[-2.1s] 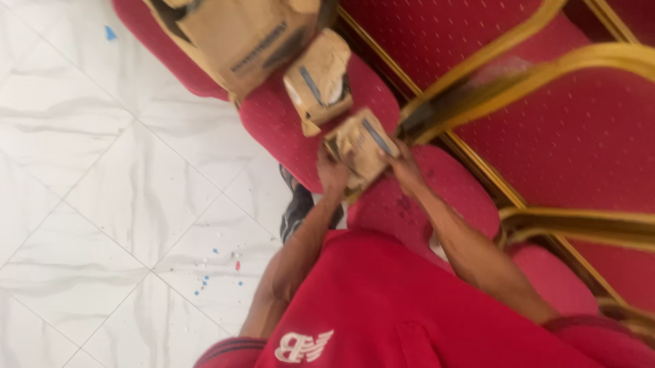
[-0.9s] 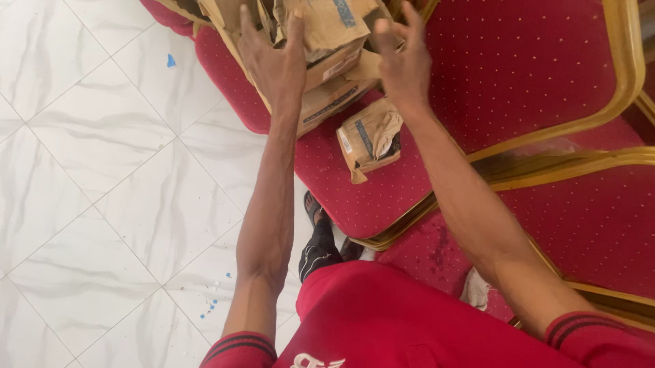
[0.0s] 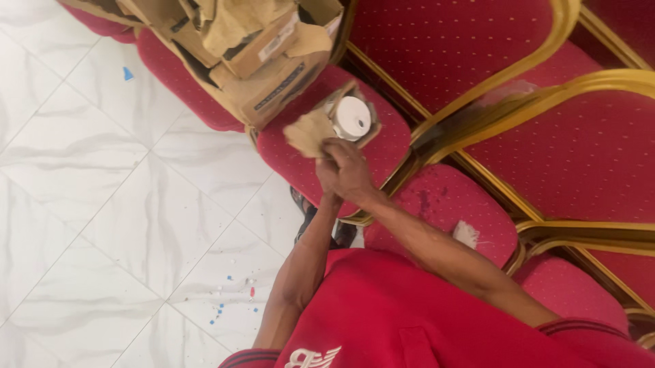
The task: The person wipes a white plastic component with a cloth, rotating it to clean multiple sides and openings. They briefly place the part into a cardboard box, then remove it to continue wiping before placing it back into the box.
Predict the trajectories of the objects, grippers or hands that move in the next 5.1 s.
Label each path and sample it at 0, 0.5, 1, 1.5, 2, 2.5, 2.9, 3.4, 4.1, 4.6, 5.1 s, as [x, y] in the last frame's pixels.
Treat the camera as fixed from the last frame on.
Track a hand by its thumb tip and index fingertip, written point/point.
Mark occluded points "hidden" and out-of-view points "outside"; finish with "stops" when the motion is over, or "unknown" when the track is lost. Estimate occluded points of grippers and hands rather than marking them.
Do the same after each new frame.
small cardboard box with torn flap: [340, 123] [317, 143] [321, 138] [323, 142] [327, 147] [336, 154] [333, 160] [342, 154] [332, 165] [347, 157] [358, 151]
white plastic component: [352, 117] [326, 131] [326, 125] [328, 131] [336, 136] [344, 140] [344, 146] [351, 136] [354, 127] [406, 128] [444, 170]
white paper leaflet: hidden hidden hidden hidden hidden hidden hidden hidden [341, 159] [354, 138] hidden
left hand: [329, 153]/[332, 138] [308, 170]/[289, 184] [302, 140]/[301, 129] [305, 137]/[299, 134] [312, 138]/[309, 134] [337, 128]/[330, 111] [338, 109]/[332, 102] [324, 136]/[324, 131] [327, 129]/[327, 122] [346, 146]/[332, 117] [379, 147]/[378, 136]
right hand: [324, 162]/[326, 144] [334, 152]/[327, 106] [332, 152]/[324, 101] [335, 153]/[333, 105] [338, 160]/[339, 112] [352, 168]/[344, 121] [354, 173]/[344, 131] [354, 168]/[359, 119] [363, 159]/[378, 104] [421, 137]/[419, 124] [487, 184]/[445, 161]

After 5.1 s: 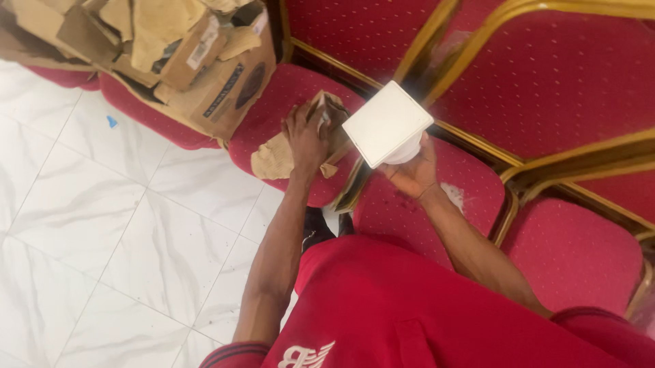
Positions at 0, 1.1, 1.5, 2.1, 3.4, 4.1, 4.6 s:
white plastic component: [389, 127] [392, 193] [401, 217] [420, 263] [575, 244] [541, 211] [555, 272]
frayed gray cloth: [451, 196] [454, 212] [475, 248] [601, 339] [609, 266] [571, 269] [589, 311]
left hand: [328, 121]/[326, 111] [384, 197]/[372, 173] [407, 213]/[388, 199] [419, 260]/[396, 234] [558, 255]/[557, 233] [557, 224]/[515, 180] [530, 203]/[528, 192]
right hand: [427, 129]/[391, 119] [453, 221]/[462, 215] [509, 259]/[502, 243] [530, 328]/[552, 326] [586, 299]/[596, 271] [632, 243]/[633, 213] [647, 284]/[617, 252]

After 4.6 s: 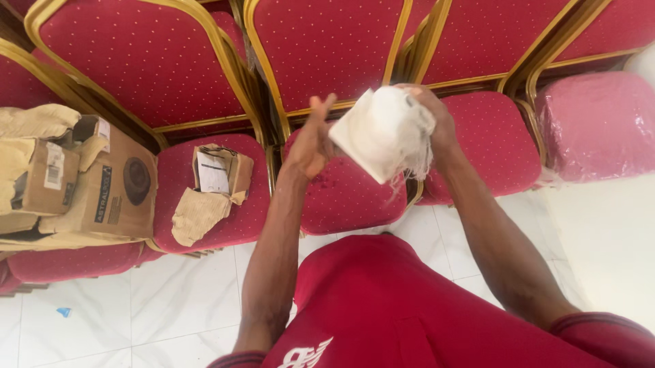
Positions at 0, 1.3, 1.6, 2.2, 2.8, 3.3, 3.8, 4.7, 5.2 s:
white plastic component: [377, 131] [338, 137] [313, 139] [333, 148] [346, 150] [332, 132] [346, 134] [344, 145] [355, 161]
frayed gray cloth: [414, 138] [415, 101] [355, 147] [376, 168] [386, 160] [358, 126] [369, 113] [397, 118] [386, 162]
left hand: [319, 101]/[339, 101] [334, 157]/[303, 127] [343, 157]/[286, 132] [352, 179]/[295, 139] [358, 167]/[319, 125] [361, 161]/[305, 115] [372, 166]/[319, 116] [363, 176]/[297, 132] [370, 194]/[324, 130]
right hand: [415, 92]/[393, 89] [442, 73]/[437, 50] [345, 113]/[338, 103] [386, 145]/[372, 124] [365, 130]/[355, 105] [347, 133]/[354, 113] [375, 142]/[364, 140] [425, 115]/[413, 107] [375, 138]/[366, 128]

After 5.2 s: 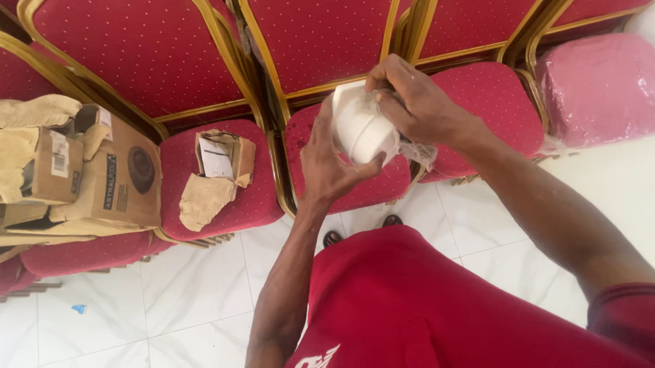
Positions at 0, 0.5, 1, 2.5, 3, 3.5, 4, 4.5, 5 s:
white plastic component: [363, 125] [341, 117] [324, 106] [357, 99] [353, 120] [336, 107] [321, 107] [335, 126] [310, 93]
frayed gray cloth: [394, 123] [388, 125] [335, 129] [409, 87] [382, 88] [357, 77] [340, 61] [360, 85] [358, 119]
left hand: [380, 158]/[331, 94] [366, 148]/[306, 101] [311, 132]/[316, 106] [292, 125]/[315, 100] [335, 126]/[336, 120] [314, 119]/[322, 108] [296, 129]/[299, 112] [319, 144]/[298, 112] [274, 143]/[259, 119]
right hand: [382, 98]/[372, 89] [387, 91]/[374, 88] [355, 126]/[343, 99] [392, 89]/[390, 51] [378, 92]/[383, 62] [366, 106]/[364, 80] [351, 68]/[346, 57] [360, 99]/[347, 78] [352, 87]/[349, 60]

